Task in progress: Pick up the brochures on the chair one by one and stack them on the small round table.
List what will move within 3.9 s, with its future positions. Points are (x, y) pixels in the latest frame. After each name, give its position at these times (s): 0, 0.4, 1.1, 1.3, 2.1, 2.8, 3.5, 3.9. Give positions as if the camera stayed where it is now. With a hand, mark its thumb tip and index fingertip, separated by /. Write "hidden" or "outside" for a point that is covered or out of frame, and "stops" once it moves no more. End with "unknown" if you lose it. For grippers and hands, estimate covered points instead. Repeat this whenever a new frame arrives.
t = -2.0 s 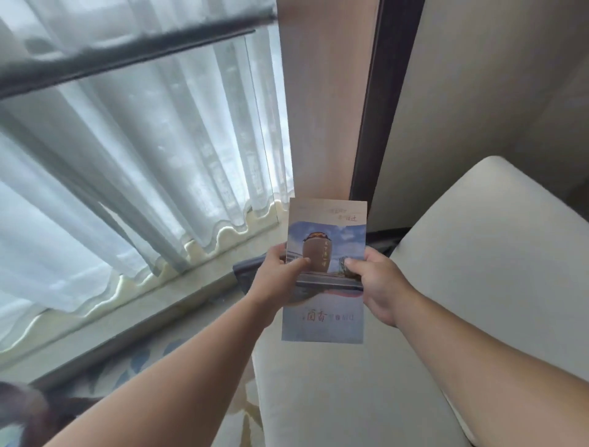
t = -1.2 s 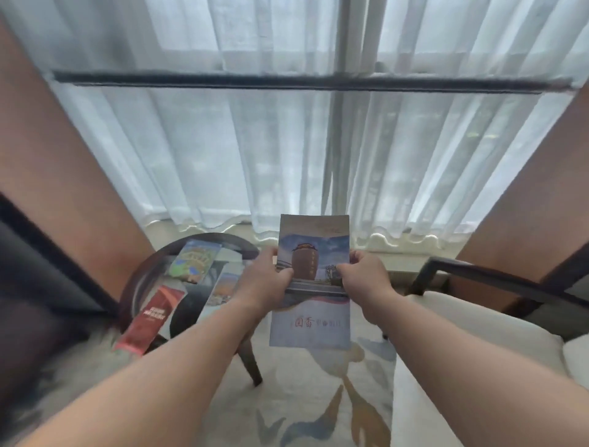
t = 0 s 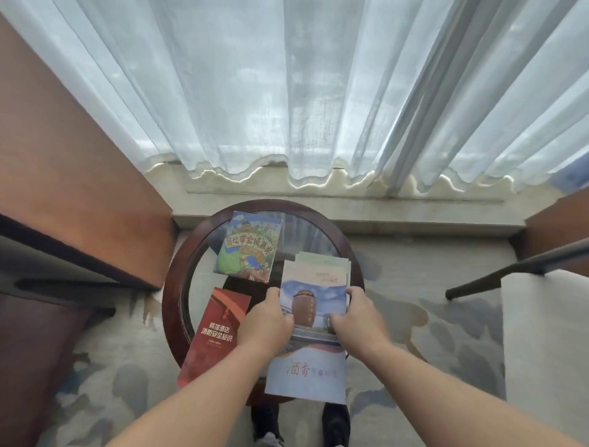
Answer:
brochure with brown wine jar photo: (311, 328) (315, 305) (320, 303) stops
red fire safety leaflet: (215, 337) (215, 337) (215, 337) (215, 337) (215, 337) (223, 331) (243, 318) (279, 294)
left hand: (287, 308)/(280, 297) (298, 291)/(292, 283) (329, 276)/(317, 248) (337, 281)/(324, 251) (329, 330)/(325, 294) (224, 313)/(201, 304) (223, 294)/(225, 296) (262, 279)/(262, 266)
right hand: (338, 313)/(339, 293) (331, 296)/(342, 282) (333, 298)/(336, 256) (337, 294)/(336, 257) (332, 318)/(333, 271) (221, 311)/(235, 310) (254, 299)/(277, 295) (297, 281)/(290, 278)

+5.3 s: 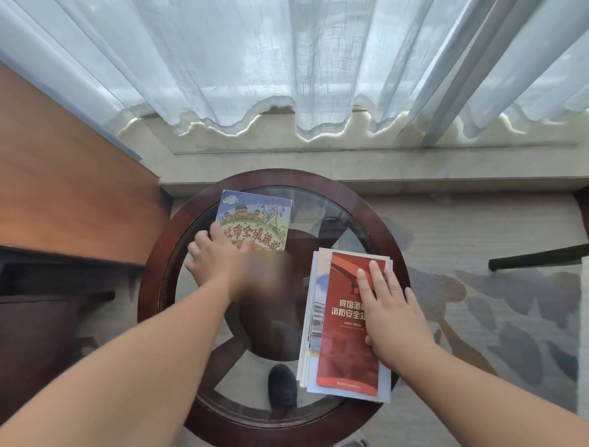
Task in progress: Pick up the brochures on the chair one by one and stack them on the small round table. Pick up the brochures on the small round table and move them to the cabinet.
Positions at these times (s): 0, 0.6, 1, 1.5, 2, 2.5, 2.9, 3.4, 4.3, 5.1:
red fire safety leaflet: (352, 322) (352, 322) (352, 322) (352, 322) (350, 323) (348, 323) (352, 326) (366, 336) (277, 296) hidden
upright-format cartoon tourist map: (252, 230) (261, 240) (282, 242) (352, 322) (347, 320) (348, 320) (352, 324) (367, 334) (273, 291) hidden
bundle of pale travel brochures: (341, 320) (341, 320) (341, 320) (341, 320) (347, 322) (345, 322) (349, 325) (363, 334) (270, 299) hidden
left hand: (248, 240)/(214, 227) (244, 227)/(220, 229) (257, 223)/(234, 227) (333, 301)/(307, 299) (337, 299)/(302, 306) (340, 306)/(317, 307) (339, 313)/(326, 310) (352, 321)/(336, 318) (237, 316)/(222, 275) unknown
right hand: (367, 323)/(365, 262) (365, 324)/(364, 262) (357, 301)/(359, 255) (371, 307)/(380, 308) (368, 313)/(384, 308) (365, 313)/(384, 305) (367, 317)/(384, 307) (379, 326)/(400, 319) (284, 268)/(295, 253) unknown

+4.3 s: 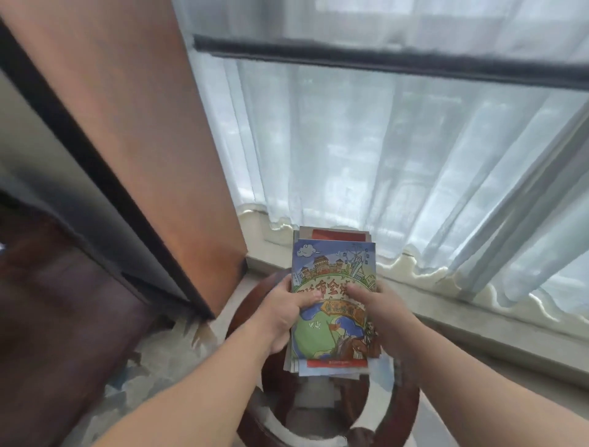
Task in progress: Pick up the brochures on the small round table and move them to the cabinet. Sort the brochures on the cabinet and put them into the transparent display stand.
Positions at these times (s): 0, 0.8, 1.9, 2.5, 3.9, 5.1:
red fire safety leaflet: (337, 300) outside outside outside outside outside
upright-format cartoon tourist map: (334, 300) outside outside outside outside outside
bundle of pale travel brochures: (330, 304) outside outside outside outside outside
left hand: (320, 299)/(315, 283) outside outside outside outside outside
right hand: (344, 288)/(348, 286) outside outside outside outside outside

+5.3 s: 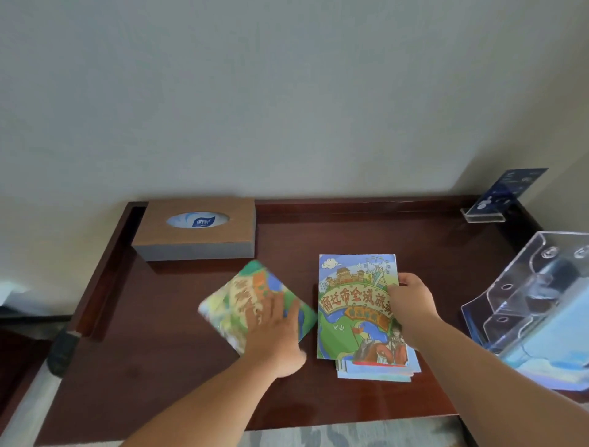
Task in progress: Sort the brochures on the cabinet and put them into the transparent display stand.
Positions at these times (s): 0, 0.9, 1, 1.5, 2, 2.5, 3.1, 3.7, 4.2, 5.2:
upright-format cartoon tourist map: (360, 308) (356, 320) (360, 318) (358, 321) (357, 327) (305, 303) (291, 311) (290, 301) (295, 310) hidden
wide cartoon map sleeve: (257, 313) (268, 327) (268, 329) (243, 325) (243, 336) (238, 321) (246, 318) (255, 302) (265, 305) (263, 297)
left hand: (299, 344)/(297, 296) (310, 324)/(273, 284) (311, 330)/(280, 286) (292, 348)/(279, 296) (261, 315)/(263, 337) (241, 301)/(254, 314) (264, 305)/(265, 329) (266, 307)/(265, 324) (293, 324)/(291, 327) (218, 314)/(228, 296)
right hand: (395, 291)/(385, 278) (393, 309)/(382, 292) (397, 306)/(385, 292) (396, 308)/(385, 294) (396, 311)/(385, 302) (333, 317)/(331, 297) (316, 304)/(309, 305) (308, 309)/(307, 296) (301, 290)/(290, 296) (301, 290)/(301, 285)

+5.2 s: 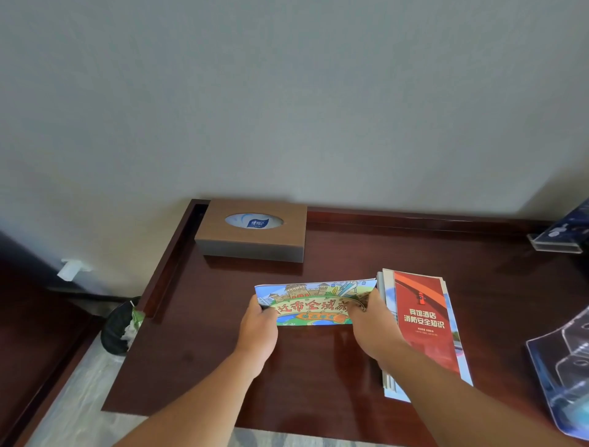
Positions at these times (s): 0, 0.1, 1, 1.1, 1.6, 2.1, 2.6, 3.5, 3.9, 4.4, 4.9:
red fire safety leaflet: (426, 327) (426, 327) (426, 327) (426, 327) (426, 327) (426, 327) (426, 327) (426, 327) (425, 333) (425, 331) (436, 346)
wide cartoon map sleeve: (316, 303) (315, 304) (306, 340) stops
left hand: (270, 314)/(281, 298) (271, 314)/(280, 300) (323, 332)/(314, 306) (324, 331)/(317, 305) (302, 339)/(282, 302) (313, 361)/(302, 324) (326, 365)/(317, 317) (414, 365)/(408, 333) (421, 361)/(408, 346) (423, 370)/(402, 335) (424, 356)/(422, 363)
right hand: (353, 301)/(353, 296) (356, 300)/(353, 297) (320, 338)/(325, 297) (324, 333)/(329, 298) (313, 343)/(328, 307) (314, 347)/(329, 309) (317, 345)/(328, 308) (440, 373)/(430, 329) (459, 376)/(449, 345) (435, 372)/(448, 342) (453, 362)/(451, 351)

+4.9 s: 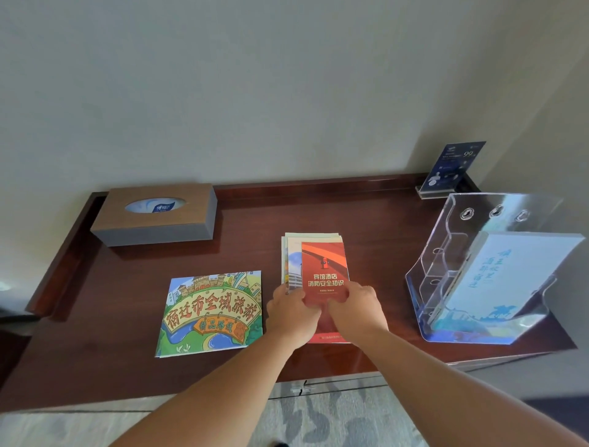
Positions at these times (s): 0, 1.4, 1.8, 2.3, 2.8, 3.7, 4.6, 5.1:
red fire safety leaflet: (326, 291) (320, 294) (320, 294) (320, 294) (320, 294) (327, 296) (369, 263) (513, 242)
wide cartoon map sleeve: (212, 313) (261, 252) (447, 271) (582, 273) (530, 311) (520, 308) stops
left hand: (312, 301)/(313, 308) (273, 227)/(260, 215) (394, 233)/(401, 231) (504, 239)/(507, 230) (465, 260)/(457, 265) (319, 279)/(313, 272) (351, 260)/(360, 262) (485, 251)/(494, 254)
right hand: (332, 300)/(337, 293) (304, 255)/(310, 251) (481, 246)/(502, 237) outside (565, 265)/(577, 256) (366, 303)/(354, 300) (404, 263)/(409, 271) (574, 247)/(576, 251)

